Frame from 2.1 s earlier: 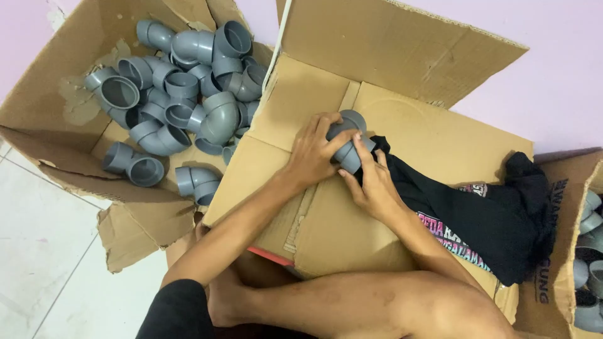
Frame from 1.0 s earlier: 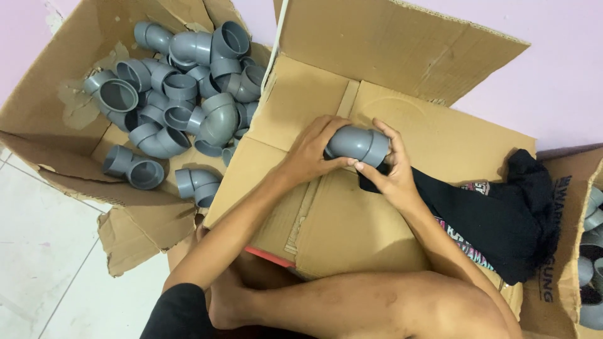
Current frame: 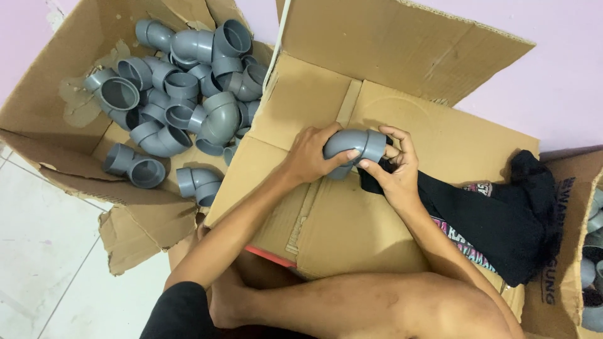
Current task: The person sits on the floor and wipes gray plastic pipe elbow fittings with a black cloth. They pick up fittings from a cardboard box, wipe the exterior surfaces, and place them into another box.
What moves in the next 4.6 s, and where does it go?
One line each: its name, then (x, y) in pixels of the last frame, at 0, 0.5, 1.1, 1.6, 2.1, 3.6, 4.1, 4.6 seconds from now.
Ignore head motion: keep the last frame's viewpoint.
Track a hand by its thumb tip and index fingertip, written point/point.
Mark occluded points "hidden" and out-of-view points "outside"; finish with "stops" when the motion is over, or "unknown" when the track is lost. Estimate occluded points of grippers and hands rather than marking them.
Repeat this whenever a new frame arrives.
left hand: (360, 151)/(344, 141) (349, 138)/(343, 133) (339, 117)/(336, 128) (340, 116)/(331, 121) (333, 123)/(328, 128) (347, 159)/(336, 132) (355, 162)/(344, 138) (350, 155)/(340, 137)
right hand: (362, 161)/(383, 124) (360, 157)/(380, 116) (358, 151)/(380, 107) (365, 159)/(391, 121) (363, 163)/(385, 126) (350, 162)/(377, 121) (350, 165)/(376, 127) (351, 163)/(374, 125)

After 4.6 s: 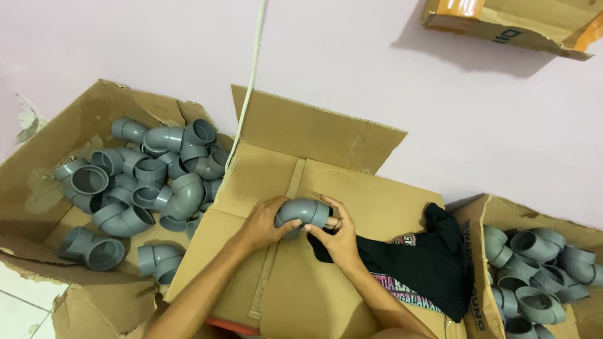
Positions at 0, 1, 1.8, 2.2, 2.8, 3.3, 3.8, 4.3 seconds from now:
left hand: (304, 221)/(294, 207) (303, 220)/(295, 211) (299, 216)/(293, 213) (302, 219)/(294, 214) (300, 220)/(292, 215) (304, 219)/(296, 209) (304, 220)/(298, 206) (298, 222)/(298, 187)
right hand: (305, 228)/(320, 196) (303, 234)/(314, 198) (305, 231)/(319, 198) (307, 229)/(318, 202) (305, 229)/(321, 207) (304, 232)/(315, 193) (305, 235)/(322, 192) (319, 223)/(333, 189)

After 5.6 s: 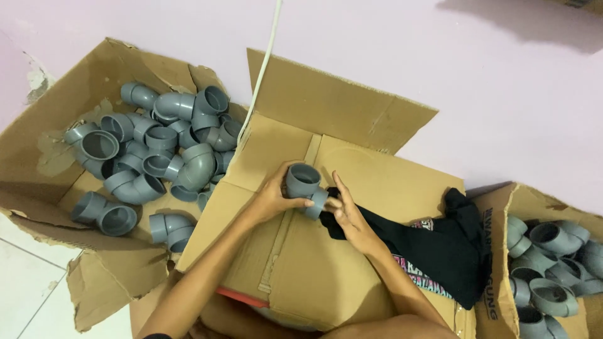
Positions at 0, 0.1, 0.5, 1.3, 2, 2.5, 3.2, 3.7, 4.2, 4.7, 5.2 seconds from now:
gray plastic pipe elbow: (306, 189) (310, 190) (314, 197) (319, 203) (313, 191) stops
left hand: (316, 201)/(304, 161) (318, 206)/(311, 162) (320, 213)/(320, 172) (318, 209)/(328, 184) (311, 197)/(313, 170) (314, 198)/(310, 176) (305, 199)/(310, 175) (309, 199)/(312, 176) (305, 200)/(312, 177) (306, 202)/(316, 180) (304, 200)/(314, 176)
right hand: (337, 208)/(335, 170) (327, 214)/(330, 177) (329, 215)/(326, 175) (344, 191)/(343, 175) (332, 204)/(344, 166) (311, 228)/(323, 192) (318, 216)/(327, 184) (349, 204)/(360, 184) (326, 217)/(325, 185) (327, 215)/(325, 184) (338, 213)/(342, 182)

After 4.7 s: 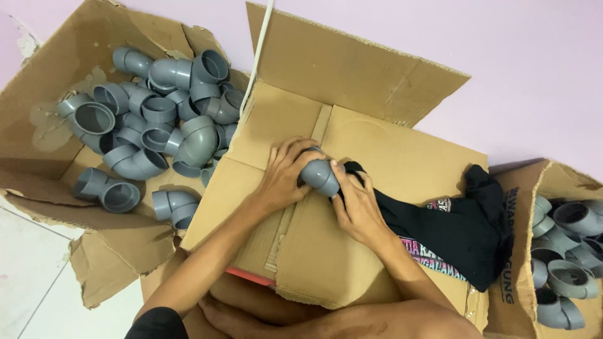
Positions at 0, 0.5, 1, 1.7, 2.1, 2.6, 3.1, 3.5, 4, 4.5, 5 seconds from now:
gray plastic pipe elbow: (318, 174) (319, 170) (323, 181) (313, 168) (316, 167) (329, 164) (319, 161) (320, 161) (330, 172) (317, 158) (313, 156)
left hand: (313, 180)/(324, 157) (311, 178)/(322, 152) (315, 185)/(330, 167) (312, 185)/(316, 150) (316, 184)/(315, 153) (327, 191)/(314, 141) (322, 171)/(308, 147) (320, 174)/(306, 146) (329, 195)/(325, 153) (321, 174)/(305, 142) (319, 167)/(300, 142)
right hand: (336, 194)/(334, 161) (347, 191)/(352, 158) (319, 213)/(329, 158) (324, 202)/(335, 175) (330, 197)/(345, 162) (342, 187)/(365, 160) (333, 191)/(341, 162) (329, 194)/(343, 159) (330, 196)/(349, 149) (324, 194)/(341, 154) (330, 191)/(335, 158)

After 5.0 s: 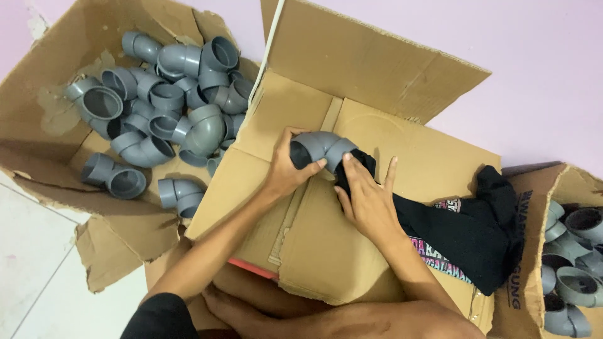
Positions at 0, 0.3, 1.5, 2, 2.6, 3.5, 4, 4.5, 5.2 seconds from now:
gray plastic pipe elbow: (321, 150) (320, 150) (322, 148) (322, 157) (325, 154) (330, 154) (339, 160) (344, 165) (342, 166)
left hand: (326, 161)/(308, 135) (324, 161)/(306, 137) (324, 161)/(306, 136) (330, 171)/(313, 139) (327, 172)/(311, 138) (331, 171)/(313, 135) (334, 182)/(323, 141) (333, 181)/(335, 146) (337, 183)/(338, 143)
right hand: (337, 186)/(344, 152) (332, 195)/(338, 160) (350, 180)/(356, 164) (334, 189)/(349, 150) (340, 192)/(357, 151) (374, 190)/(373, 148) (391, 180)/(375, 143) (388, 172)/(377, 145) (355, 181)/(369, 146)

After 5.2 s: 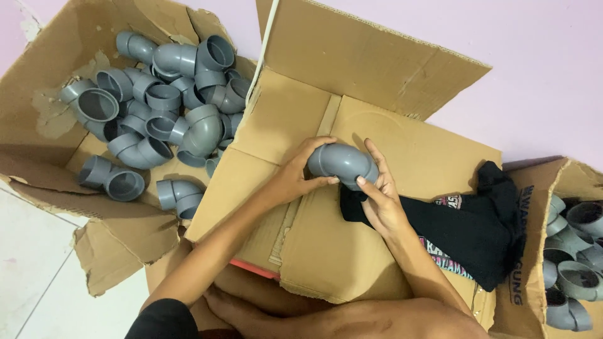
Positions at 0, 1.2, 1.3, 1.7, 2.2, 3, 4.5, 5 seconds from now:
gray plastic pipe elbow: (342, 163) (325, 164) (325, 166) (330, 166) (327, 165) (334, 163) (327, 155) (331, 160)
left hand: (337, 180)/(337, 140) (336, 169)/(326, 144) (337, 169)/(322, 146) (339, 196)/(327, 136) (342, 177)/(328, 143) (332, 173)/(340, 147) (320, 167)/(328, 141) (324, 171)/(336, 146)
right hand: (355, 178)/(368, 143) (330, 195)/(344, 153) (333, 192)/(339, 152) (357, 174)/(360, 146) (344, 188)/(358, 149) (381, 167)/(406, 147) (322, 207)/(339, 162) (326, 209)/(350, 162)

